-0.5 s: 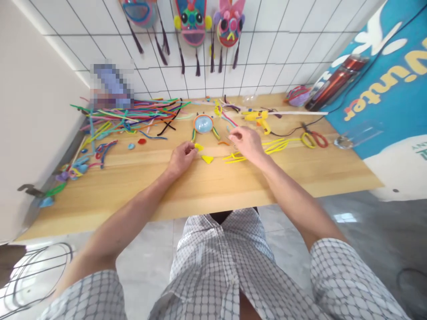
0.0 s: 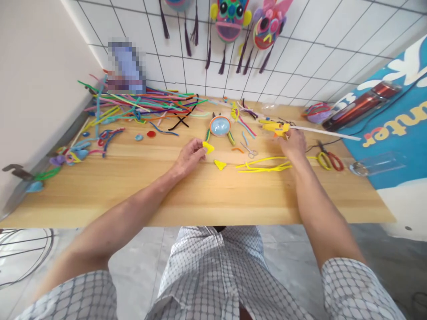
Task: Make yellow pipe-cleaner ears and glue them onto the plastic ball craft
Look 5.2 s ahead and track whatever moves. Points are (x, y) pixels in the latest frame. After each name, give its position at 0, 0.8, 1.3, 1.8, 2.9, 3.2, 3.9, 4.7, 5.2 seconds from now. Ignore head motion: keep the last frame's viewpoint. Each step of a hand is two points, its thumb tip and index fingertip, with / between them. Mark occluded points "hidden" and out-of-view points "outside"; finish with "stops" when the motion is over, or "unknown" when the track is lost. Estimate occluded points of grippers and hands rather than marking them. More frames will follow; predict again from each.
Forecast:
yellow pipe-cleaner ear: (208, 148) (212, 144) (212, 146) (222, 147) (211, 125) (216, 133) (219, 143) stops
yellow hot glue gun: (277, 128) (253, 131) (252, 135) (262, 123) (258, 121) (260, 129) (250, 139) stops
left hand: (210, 149)/(205, 148) (215, 146)/(208, 144) (214, 148)/(208, 149) (219, 150)/(219, 150) (211, 126)/(209, 129) (219, 134)/(213, 138) (220, 144)/(216, 150) stops
right hand: (277, 139)/(282, 137) (242, 141)/(250, 136) (243, 144)/(249, 145) (251, 131)/(258, 132) (251, 130)/(257, 133) (250, 138)/(256, 140) (244, 147)/(247, 144) (245, 148)/(247, 147) (245, 148)/(247, 148)

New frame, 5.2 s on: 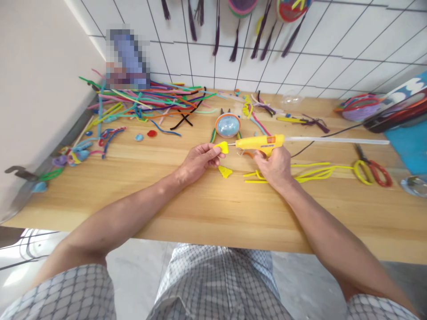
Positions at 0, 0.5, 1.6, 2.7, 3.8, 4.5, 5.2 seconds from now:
yellow pipe-cleaner ear: (223, 148) (223, 147) (222, 147) (221, 145) (219, 143) (218, 143) (217, 139)
yellow hot glue gun: (262, 142) (262, 142) (263, 141) (261, 143) (261, 144) (288, 124) (292, 125)
left hand: (223, 148)/(219, 154) (223, 148)/(219, 154) (222, 148)/(219, 154) (221, 146)/(217, 153) (219, 145)/(216, 151) (218, 144)/(215, 149) (215, 142)/(216, 144)
right hand: (257, 152)/(259, 152) (257, 153)/(258, 152) (258, 153)/(258, 154) (257, 154)/(256, 153) (255, 154)/(255, 154) (278, 135)/(281, 130) (288, 143)/(299, 136)

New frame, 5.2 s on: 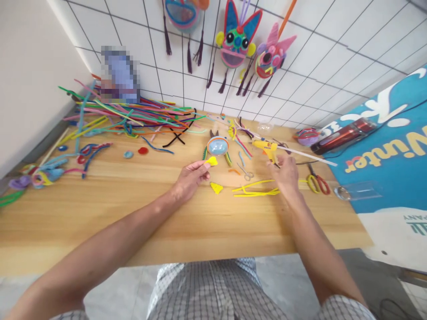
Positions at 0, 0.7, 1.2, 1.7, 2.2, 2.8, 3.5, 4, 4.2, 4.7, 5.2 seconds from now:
yellow pipe-cleaner ear: (212, 161) (196, 142) (217, 114) (217, 116) (220, 120) (221, 120) (222, 120) (222, 121) (222, 121) (242, 129) (250, 144)
blue and clear plastic ball craft: (218, 146) (218, 146) (232, 138) (229, 139) (227, 140) (229, 139) (229, 139) (230, 139) (229, 140) (238, 135) (244, 128)
left hand: (212, 165)/(210, 164) (204, 143)/(192, 144) (226, 116)/(214, 120) (223, 119)/(216, 125) (226, 122)/(216, 131) (227, 123)/(219, 131) (229, 123)/(219, 131) (229, 124)/(220, 132) (230, 124)/(220, 130) (246, 153)/(249, 116) (240, 143)/(256, 104)
right hand: (264, 162)/(272, 157) (213, 156)/(221, 137) (224, 152)/(232, 126) (223, 153)/(232, 128) (221, 155)/(231, 128) (222, 154)/(232, 127) (223, 155)/(232, 127) (223, 157)/(232, 127) (223, 157)/(232, 127) (232, 156)/(247, 122) (239, 150)/(260, 117)

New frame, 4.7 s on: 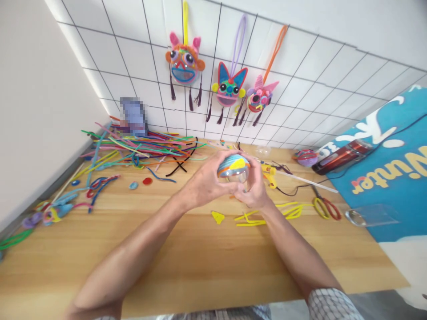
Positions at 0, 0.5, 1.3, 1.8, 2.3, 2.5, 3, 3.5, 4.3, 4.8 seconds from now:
yellow pipe-cleaner ear: (238, 164) (246, 179) (234, 161) (231, 160) (228, 160) (228, 160) (218, 165) (219, 172) stops
blue and clear plastic ball craft: (234, 170) (238, 165) (239, 168) (235, 167) (234, 167) (234, 168) (221, 177) (219, 182) stops
left hand: (243, 187)/(242, 153) (236, 177)/(246, 148) (236, 164)/(232, 159) (238, 162)/(228, 164) (233, 162)/(226, 164) (231, 161)/(225, 164) (224, 178)/(217, 158) (220, 188)/(214, 172) (218, 188)/(213, 173) (219, 188)/(214, 177)
right hand: (230, 189)/(242, 156) (237, 182)/(252, 154) (224, 181)/(240, 152) (223, 181)/(238, 152) (223, 180)/(237, 152) (223, 180)/(237, 152) (214, 188)/(222, 166) (219, 191)/(222, 170) (224, 180)/(226, 173) (223, 182)/(221, 175)

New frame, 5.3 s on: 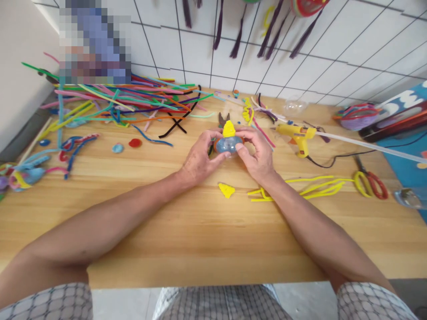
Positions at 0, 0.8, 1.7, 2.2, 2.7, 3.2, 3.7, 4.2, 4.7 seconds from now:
small metal scissors: hidden hidden hidden (265, 169) (263, 164) (274, 149) (252, 136) (251, 140) (252, 140)
left hand: (230, 155)/(223, 139) (231, 155)/(223, 140) (231, 155)/(222, 132) (231, 155)/(225, 133) (231, 157)/(224, 134) (231, 156)/(225, 138) (230, 154)/(228, 133) stops
right hand: (237, 145)/(233, 136) (237, 145)/(233, 135) (232, 150)/(235, 132) (261, 124)/(261, 117) (263, 166)/(265, 167) (277, 153)/(272, 152) (245, 135)/(244, 138) (243, 137)/(243, 141) (244, 137)/(243, 142)

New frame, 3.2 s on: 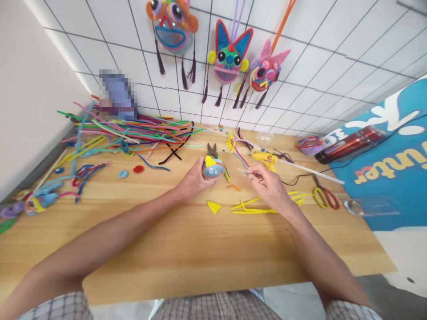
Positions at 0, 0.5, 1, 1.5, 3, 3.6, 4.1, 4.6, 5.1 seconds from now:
small metal scissors: (248, 172) (232, 163) (232, 165) (233, 166) (233, 166) (230, 168) stops
left hand: (217, 178)/(212, 165) (216, 177)/(214, 160) (217, 178)/(215, 159) (218, 178)/(216, 160) (209, 164)/(213, 162) stops
right hand: (249, 177)/(246, 176) (226, 163)/(226, 165) (225, 164)/(226, 167) (226, 164)/(226, 168) (227, 165)/(226, 168) (225, 166)/(224, 170) stops

